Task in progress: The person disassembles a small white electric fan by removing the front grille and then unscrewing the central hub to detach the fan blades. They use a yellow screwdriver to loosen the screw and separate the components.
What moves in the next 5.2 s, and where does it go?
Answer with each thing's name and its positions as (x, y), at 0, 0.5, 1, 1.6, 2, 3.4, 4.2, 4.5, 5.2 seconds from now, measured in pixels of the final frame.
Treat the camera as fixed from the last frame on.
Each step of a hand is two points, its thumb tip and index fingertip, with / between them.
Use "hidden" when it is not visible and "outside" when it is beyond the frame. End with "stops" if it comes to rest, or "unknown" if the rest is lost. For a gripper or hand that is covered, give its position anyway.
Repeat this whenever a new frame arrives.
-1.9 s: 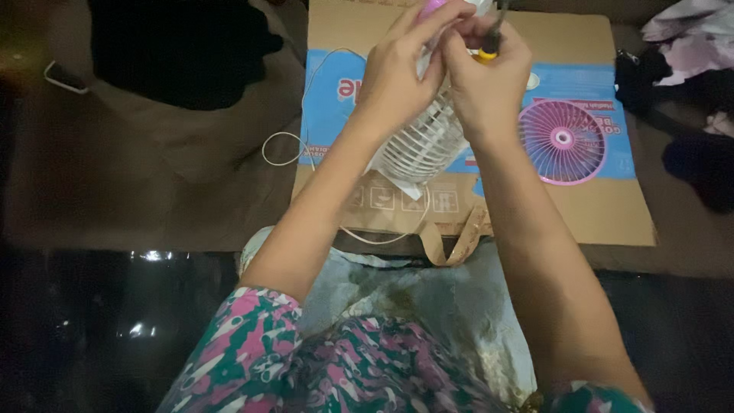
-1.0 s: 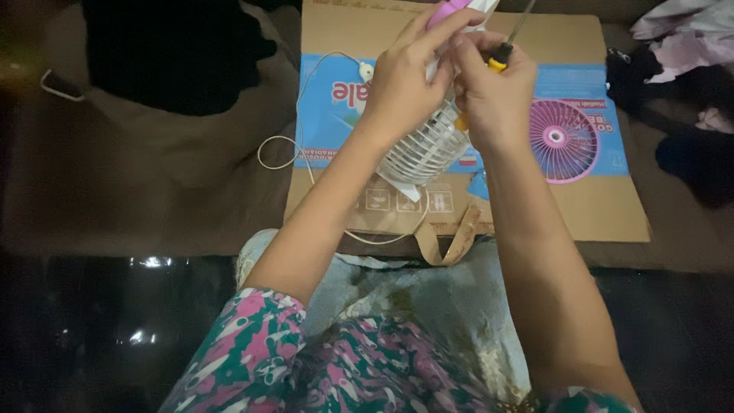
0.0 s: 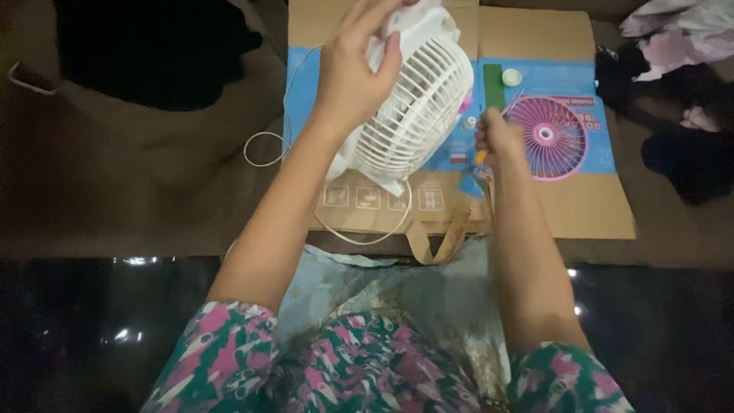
white fan rear housing with motor: (407, 103) (439, 125) (459, 119) (461, 130) (462, 136) (454, 145) (426, 146) (427, 152) (420, 129)
white spoked fan front frame: (367, 75) (430, 77) (428, 108) (397, 100) (336, 87) (296, 91) (266, 70) (263, 69) (265, 62)
yellow screwdriver: (486, 143) (533, 102) (540, 100) (551, 138) (558, 136) hidden hidden (511, 105) (356, 151)
pink plastic bow: (448, 21) (473, 27) (513, 65) (445, 23) hidden (317, 130) stops
white three-blade fan propeller: hidden hidden hidden (450, 136) (451, 140) (445, 147) (424, 146) (428, 151) (421, 133)
left hand: (392, 41)/(402, 2) (458, 74)/(437, 10) (481, 158)/(474, 121) (421, 95)/(418, 78) (291, 65)/(306, 64) (210, 96)/(246, 80) (178, 91)/(207, 68) (181, 93)/(207, 70) (206, 81)/(223, 58)
right hand: (484, 112)/(481, 122) (504, 82)/(513, 68) (496, 102)/(528, 73) (535, 117)/(555, 94) (538, 125)/(549, 105) (541, 123)/(532, 114) (485, 96)/(479, 96) (483, 93)/(500, 107) (326, 173)/(325, 161)

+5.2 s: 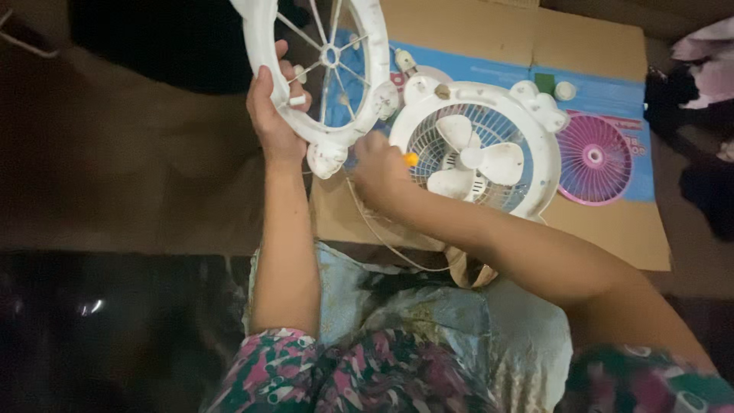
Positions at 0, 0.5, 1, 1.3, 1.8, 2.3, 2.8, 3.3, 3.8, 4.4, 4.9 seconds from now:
white fan rear housing with motor: (476, 155) (476, 155) (476, 155) (476, 155) (476, 155) (476, 155) (476, 155) (476, 155) (460, 143) (420, 116) (420, 116)
white spoked fan front frame: (329, 56) (328, 42) (324, 41) (323, 42) (323, 38) (314, 18) (351, 33) (372, 47) (349, 43) (542, 89) (660, 130)
yellow screwdriver: (404, 161) (396, 142) (393, 140) (404, 148) (403, 156) (406, 146) (636, 94) (603, 137) (548, 193) (607, 178) outside
pink plastic bow: (374, 141) (374, 141) (374, 141) (374, 141) (380, 131) (403, 158) (615, 95) (587, 104) stops
white three-blade fan propeller: (473, 158) (473, 158) (473, 158) (473, 158) (473, 158) (473, 158) (473, 158) (473, 158) (462, 142) (445, 126) (445, 126)
left hand: (260, 73)/(280, 45) (249, 68)/(272, 39) (247, 69)/(271, 40) (243, 69)/(267, 41) (236, 68)/(264, 37) (203, 76)/(237, 35) (234, 67)/(276, 36) (251, 62)/(300, 40) (217, 72)/(269, 41) (413, 47)/(463, 49) (569, 78)/(553, 81)
right hand: (367, 181)/(367, 167) (375, 177)/(364, 157) (376, 184)/(369, 162) (376, 174)/(369, 160) (368, 160)/(364, 150) (401, 168)/(400, 155) (618, 97)/(624, 97) (584, 129)/(577, 149) (532, 141)/(524, 150) (672, 111)/(599, 118) outside/(713, 179)

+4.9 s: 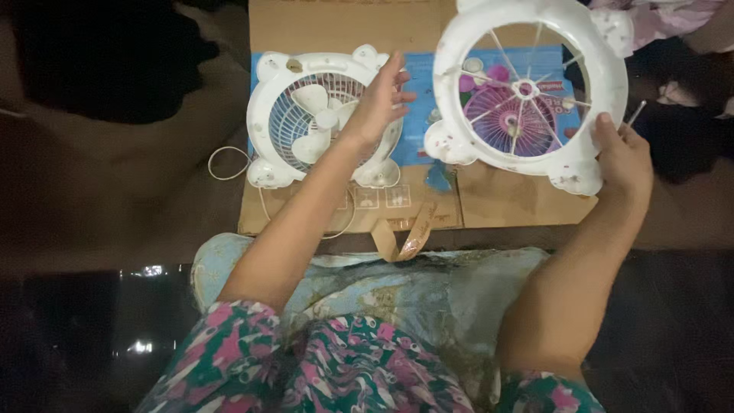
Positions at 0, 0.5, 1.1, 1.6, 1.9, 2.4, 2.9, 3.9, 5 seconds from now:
white fan rear housing with motor: (325, 119) (325, 119) (325, 119) (325, 119) (325, 119) (323, 124) (333, 126) (335, 113) (342, 103)
white spoked fan front frame: (525, 89) (492, 129) (467, 140) (448, 125) stops
yellow screwdriver: (625, 128) (575, 153) (548, 132) (376, 155) (350, 133) (357, 129) (351, 147) (338, 130) (320, 134)
white three-blade fan propeller: (325, 119) (325, 119) (325, 119) (305, 121) (300, 110) (298, 110) (304, 110) (311, 104) (314, 104)
left hand: (393, 57)/(404, 64) (276, 115)/(282, 105) (254, 124)/(251, 111) (296, 162)/(288, 112) (292, 153)/(283, 116) (283, 134)/(281, 116) (254, 112)/(220, 82) (227, 94)/(237, 102) (235, 94)/(243, 97)
right hand: (601, 119)/(588, 125) (558, 140)/(555, 147) (523, 134)/(534, 137) (355, 134)/(351, 118) (355, 139)/(342, 115) (359, 142)/(349, 119) (352, 154)/(350, 136) (342, 132)/(340, 119) (325, 139)/(324, 121)

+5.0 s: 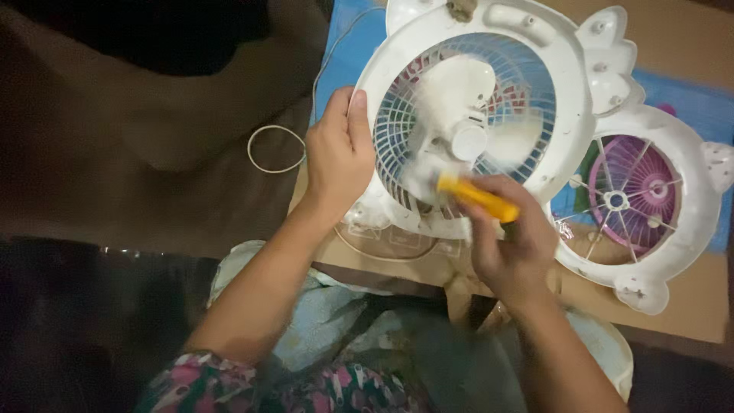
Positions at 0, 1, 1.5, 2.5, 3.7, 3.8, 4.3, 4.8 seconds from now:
yellow screwdriver: (470, 195) (603, 192) (559, 143) (571, 184) (599, 165) (597, 168) (552, 190) (444, 196)
right hand: (475, 203)/(486, 181) (640, 189)/(621, 181) (558, 163)/(573, 144) (613, 164)/(588, 179) (657, 171)/(629, 177) (655, 172)/(625, 174) (605, 180)/(577, 182) (446, 223)/(453, 195)

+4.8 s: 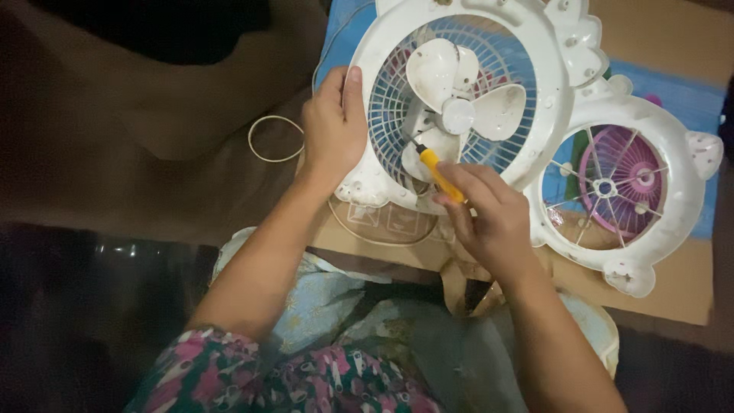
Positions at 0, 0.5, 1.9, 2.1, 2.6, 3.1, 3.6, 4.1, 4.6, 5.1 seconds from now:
white fan rear housing with motor: (456, 101) (456, 105) (472, 109) (470, 110) (468, 108) (465, 107) (462, 108) (463, 105) (471, 112) (476, 116)
yellow screwdriver: (436, 169) (526, 171) (538, 124) (562, 160) (550, 165) (563, 173) (534, 184) (483, 149) stops
white three-blade fan propeller: (456, 115) (457, 119) (470, 133) (468, 135) (468, 132) (465, 130) (464, 129) (466, 133) (471, 137) (470, 144)
left hand: (355, 72)/(361, 76) (357, 75)/(361, 82) (376, 88)/(378, 85) (372, 87)/(376, 87) (370, 86)/(373, 89) (369, 86)/(371, 88) (370, 87)/(371, 87) (376, 97)/(375, 91) (390, 106)/(386, 98) (389, 108)/(385, 101)
right hand: (438, 195)/(444, 166) (565, 165)/(555, 171) (556, 156)/(567, 137) (606, 144)/(588, 159) (606, 169)/(585, 166) (647, 174)/(601, 178) (557, 141)/(541, 145) (444, 145)/(487, 109) (451, 150)/(479, 123) (444, 149)/(477, 127)

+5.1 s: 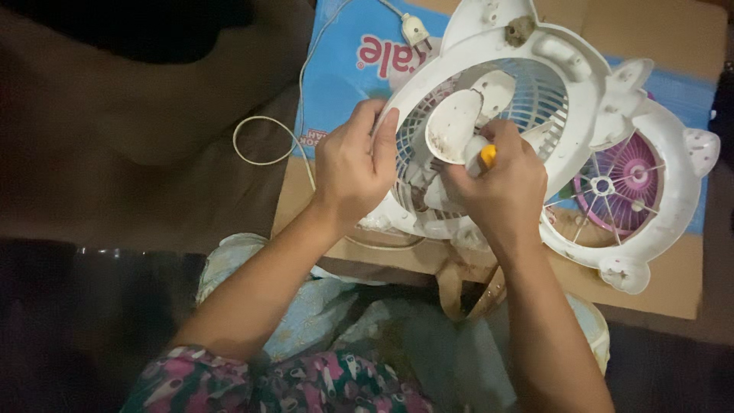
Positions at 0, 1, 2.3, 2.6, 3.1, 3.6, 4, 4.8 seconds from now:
white fan rear housing with motor: (487, 128) (493, 126) (443, 136) stops
yellow screwdriver: (489, 155) (477, 146) (451, 133) (451, 130) (501, 144) (525, 149) (588, 168) (473, 155)
white three-blade fan propeller: (476, 151) (478, 134) (438, 132) (440, 129) (471, 141) (451, 137) stops
left hand: (393, 116)/(388, 107) (456, 198)/(448, 152) (410, 144)/(419, 140) (414, 143)/(419, 141) (467, 166)/(473, 130) (429, 157)/(455, 127) (428, 159)/(450, 120) (437, 168)/(446, 145)
right hand: (448, 156)/(483, 133) (451, 151)/(488, 118) (422, 151)/(453, 129) (420, 144)/(450, 122) (493, 160)/(500, 147) (515, 150)/(522, 149) (619, 125)/(598, 135) (507, 125)/(488, 149)

